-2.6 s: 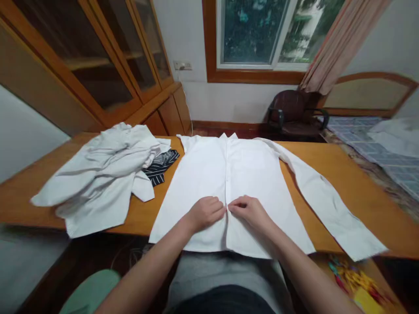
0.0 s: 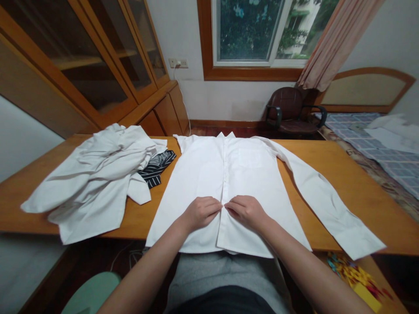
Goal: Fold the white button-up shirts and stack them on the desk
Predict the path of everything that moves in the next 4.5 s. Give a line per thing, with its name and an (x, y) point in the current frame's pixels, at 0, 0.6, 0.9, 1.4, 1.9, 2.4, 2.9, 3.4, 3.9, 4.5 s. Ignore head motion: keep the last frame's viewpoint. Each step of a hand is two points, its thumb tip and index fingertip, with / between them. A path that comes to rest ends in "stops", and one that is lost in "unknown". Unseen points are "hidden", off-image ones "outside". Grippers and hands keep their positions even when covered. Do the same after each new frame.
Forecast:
left hand: (219, 211)/(224, 210) (220, 213)/(220, 214) (217, 213)/(222, 211) (217, 218)/(228, 211) (216, 211)/(223, 198) (194, 195)/(196, 182) (190, 193)/(188, 185) (189, 204)/(189, 190) (188, 204)/(189, 190) (193, 208)/(193, 193)
right hand: (228, 209)/(224, 209) (229, 210)/(227, 213) (229, 211)/(226, 212) (231, 216)/(228, 206) (246, 201)/(244, 188) (257, 195)/(256, 184) (260, 194)/(262, 191) (264, 203)/(266, 200) (260, 192)/(259, 186) (220, 178)/(219, 172)

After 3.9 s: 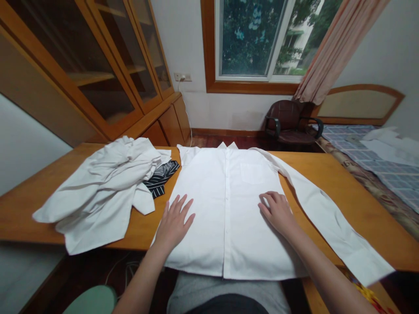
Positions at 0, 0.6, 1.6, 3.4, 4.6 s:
white button-up shirt: (228, 202) (230, 203) (271, 197) stops
left hand: (192, 215)/(193, 201) (196, 219)/(197, 203) (233, 221)/(236, 211) (166, 195)/(162, 190) (201, 199)/(207, 192)
right hand: (261, 204)/(260, 198) (223, 189)/(222, 183) (256, 186)/(254, 182) (236, 185)/(233, 177) (225, 190)/(223, 187)

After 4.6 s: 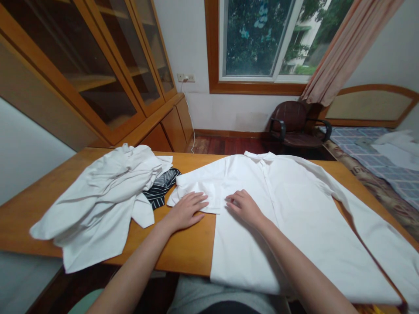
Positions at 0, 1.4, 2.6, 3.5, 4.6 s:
left hand: (203, 212)/(209, 205) (209, 190)/(204, 195) (217, 197)/(213, 199) (216, 189)/(214, 191) (216, 193)/(216, 197)
right hand: (228, 203)/(226, 200) (234, 198)/(235, 191) (215, 204)/(213, 194) (223, 204)/(216, 202) (219, 201)/(216, 200)

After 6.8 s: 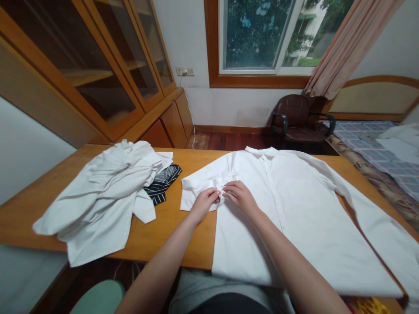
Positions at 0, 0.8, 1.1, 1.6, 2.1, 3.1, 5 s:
white button-up shirt: (278, 210) (278, 210) (278, 210) (279, 210) (278, 210) (242, 211) (240, 211)
left hand: (222, 191)/(222, 196) (219, 188)/(218, 193) (224, 195)/(225, 198) (215, 198)/(220, 199) (185, 182)/(184, 179) (173, 163)/(169, 157) unknown
right hand: (224, 194)/(221, 191) (227, 194)/(225, 195) (243, 189)/(241, 187) (232, 191)/(239, 175) (275, 190)/(273, 186) (233, 192)/(230, 189) (304, 233)/(301, 241)

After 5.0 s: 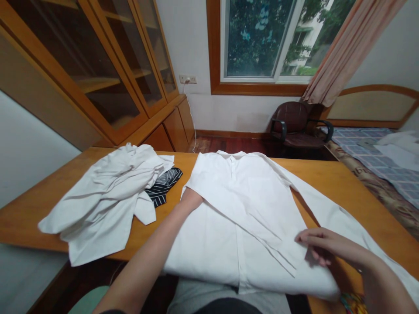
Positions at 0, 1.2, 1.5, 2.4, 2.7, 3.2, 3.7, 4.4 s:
right hand: (300, 235)/(298, 244) (262, 210)/(262, 200) (266, 216)/(265, 198) (224, 208)/(224, 192) (250, 224)/(247, 205) (258, 229)/(252, 210) (214, 198)/(215, 184) (251, 221)/(248, 202)

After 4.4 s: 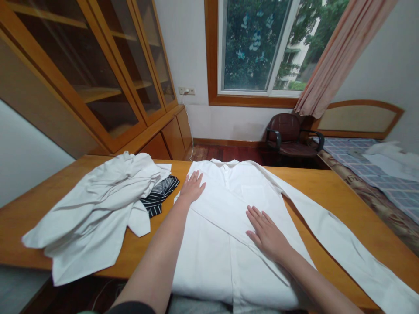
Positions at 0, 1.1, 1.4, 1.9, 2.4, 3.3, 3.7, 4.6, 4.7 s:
right hand: (249, 231)/(245, 211) (234, 215)/(232, 200) (237, 216)/(235, 201) (237, 213)/(235, 198) (236, 208)/(235, 194) (308, 215)/(310, 212) (336, 196)/(336, 201) (235, 194)/(237, 204) (232, 197)/(233, 206)

